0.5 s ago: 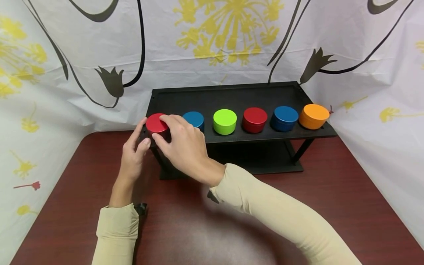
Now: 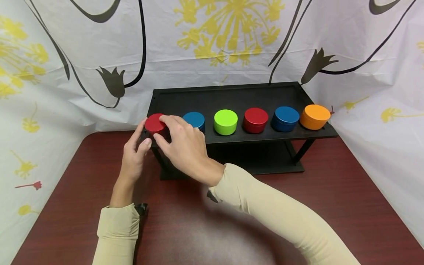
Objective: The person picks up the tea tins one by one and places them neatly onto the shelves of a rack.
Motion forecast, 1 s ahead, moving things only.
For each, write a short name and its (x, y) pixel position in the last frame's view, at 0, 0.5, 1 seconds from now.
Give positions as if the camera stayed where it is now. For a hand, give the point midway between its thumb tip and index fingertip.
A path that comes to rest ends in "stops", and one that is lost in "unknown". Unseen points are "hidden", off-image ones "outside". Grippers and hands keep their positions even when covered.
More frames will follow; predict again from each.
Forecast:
right hand: (161, 127) (162, 127) (172, 140)

